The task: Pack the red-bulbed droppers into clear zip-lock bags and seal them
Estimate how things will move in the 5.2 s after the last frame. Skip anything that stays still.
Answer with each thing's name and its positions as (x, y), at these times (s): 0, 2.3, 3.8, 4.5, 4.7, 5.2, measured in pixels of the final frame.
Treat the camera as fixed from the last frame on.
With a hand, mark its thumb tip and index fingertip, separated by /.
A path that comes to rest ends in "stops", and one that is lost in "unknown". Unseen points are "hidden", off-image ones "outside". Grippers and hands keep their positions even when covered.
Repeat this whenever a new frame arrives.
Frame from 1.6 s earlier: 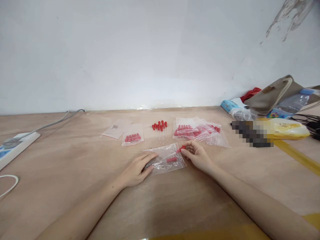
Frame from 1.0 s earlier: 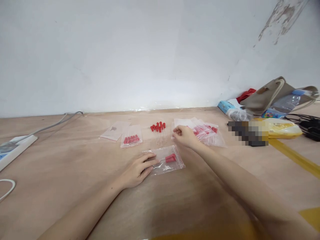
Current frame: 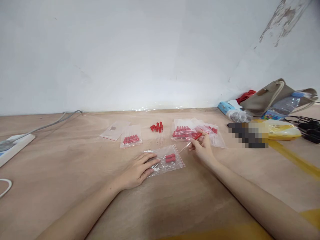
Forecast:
red-bulbed dropper: (191, 141) (165, 156) hidden hidden hidden hidden
red-bulbed dropper: hidden (169, 130) (176, 155) hidden hidden hidden
red-bulbed dropper: hidden hidden hidden (162, 131) (167, 131) (185, 130)
right hand: (192, 140)/(197, 132) (168, 129)/(167, 127) (177, 158)/(180, 155) (167, 133)/(167, 132) unknown

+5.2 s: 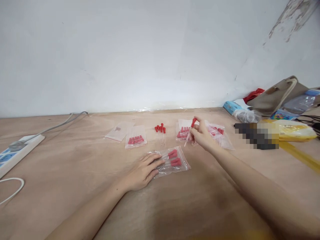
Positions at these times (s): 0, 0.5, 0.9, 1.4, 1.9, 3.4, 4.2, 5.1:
clear zip-lock bag: (169, 161) (169, 160) (169, 161) (169, 161) (169, 161) (173, 166) (137, 135) (137, 135)
clear zip-lock bag: (118, 131) (118, 131) (118, 131) (118, 131) (118, 131) (118, 131) (118, 132) (120, 170)
red-bulbed dropper: (190, 131) (194, 144) (195, 149) (195, 148) (183, 156) hidden hidden hidden
left hand: (157, 171)/(165, 162) (157, 170)/(166, 162) (157, 170)/(165, 162) (157, 170)/(166, 162) (157, 170)/(165, 161) (148, 155)/(150, 145) (122, 142)/(120, 137) (125, 182)/(116, 189)
right hand: (189, 130)/(191, 120) (193, 143)/(202, 138) (195, 148)/(203, 141) (193, 148)/(202, 142) (187, 157)/(188, 154) (185, 154)/(188, 156) (144, 132)/(148, 134) (162, 134)/(163, 133)

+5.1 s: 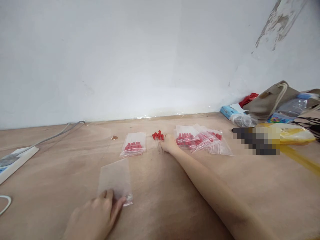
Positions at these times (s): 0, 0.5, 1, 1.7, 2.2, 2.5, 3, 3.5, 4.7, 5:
clear zip-lock bag: (115, 183) (135, 196) (155, 192) (158, 179) (160, 179) (159, 176) (162, 176) (170, 170) (166, 171) (167, 171)
red-bulbed dropper: (165, 141) (168, 137) (190, 161) (186, 162) (185, 159) (173, 172) (172, 172) (169, 174) stops
red-bulbed dropper: hidden hidden hidden hidden hidden hidden hidden hidden (168, 138) (194, 147)
left hand: (121, 196)/(111, 204) (131, 216)/(147, 203) (154, 206)/(165, 181) (167, 192)/(166, 170) (167, 191)/(166, 169) (167, 188)/(165, 166) (162, 182)/(162, 164) (154, 179)/(159, 169) stops
right hand: (160, 142)/(161, 141) (167, 137)/(170, 129) (187, 155)/(191, 145) (186, 156)/(191, 149) (188, 154)/(192, 153) (179, 172)/(180, 170) (175, 172)/(176, 171) (179, 169)/(179, 173) (169, 139)/(169, 129) (192, 145)/(199, 133)

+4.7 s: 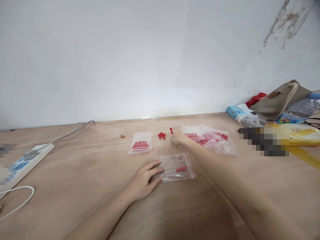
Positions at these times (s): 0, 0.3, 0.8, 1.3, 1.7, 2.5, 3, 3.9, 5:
red-bulbed dropper: (173, 137) (200, 146) (187, 162) (175, 169) (176, 169) hidden hidden hidden hidden
red-bulbed dropper: hidden hidden hidden hidden hidden (166, 140) (196, 146) (176, 163) hidden
left hand: (161, 177)/(165, 169) (161, 177)/(165, 168) (161, 177)/(164, 163) (162, 177)/(165, 165) (162, 177)/(167, 169) (162, 177)/(167, 169) (161, 177)/(167, 169) (163, 177)/(165, 162) (162, 177)/(167, 168)
right hand: (174, 138)/(174, 129) (198, 144)/(205, 132) (192, 162)/(195, 158) (187, 164)/(185, 165) (185, 149)/(185, 150) (165, 139)/(166, 139) (196, 142)/(197, 132) (187, 160)/(182, 161) (164, 140)/(163, 136)

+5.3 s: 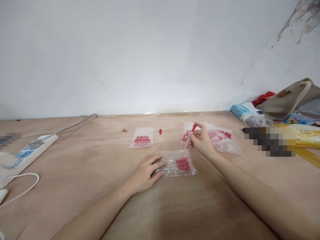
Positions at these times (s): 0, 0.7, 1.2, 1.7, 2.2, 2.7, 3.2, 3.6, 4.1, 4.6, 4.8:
clear zip-lock bag: (174, 163) (174, 162) (173, 162) (174, 163) (175, 161) (175, 162) (174, 161) (173, 161) (177, 165) (177, 166) (174, 144)
red-bulbed dropper: (190, 136) (200, 146) (177, 156) (175, 155) (173, 155) (173, 156) (173, 155) hidden hidden hidden hidden
red-bulbed dropper: (161, 137) (161, 137) (161, 137) (161, 137) (170, 128) (203, 145) (188, 155) (182, 158) hidden hidden hidden
left hand: (163, 172)/(167, 163) (163, 171)/(167, 162) (162, 170)/(166, 157) (163, 171)/(167, 162) (162, 171)/(167, 161) (163, 171)/(167, 161) (162, 171)/(167, 161) (162, 171)/(167, 160) (163, 173)/(169, 162) (155, 148)/(157, 143) (151, 145)/(152, 142)
right hand: (188, 134)/(193, 124) (202, 142)/(207, 142) (185, 153)/(183, 154) (170, 140)/(169, 140) (170, 129)/(172, 121) (199, 143)/(205, 138) (191, 153)/(189, 149) (190, 155)/(185, 148) (187, 157)/(186, 154) (189, 154)/(186, 150) (185, 139)/(183, 139)

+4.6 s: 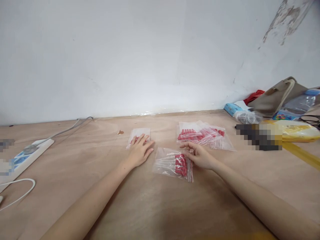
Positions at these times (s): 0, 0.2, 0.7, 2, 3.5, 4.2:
clear zip-lock bag: (173, 165) (169, 144) (159, 138) (162, 136) stops
right hand: (183, 153)/(181, 149) (179, 139)/(178, 138) (173, 148)/(167, 144) (174, 141)/(176, 145) (165, 144)/(166, 145) (169, 147)/(173, 143)

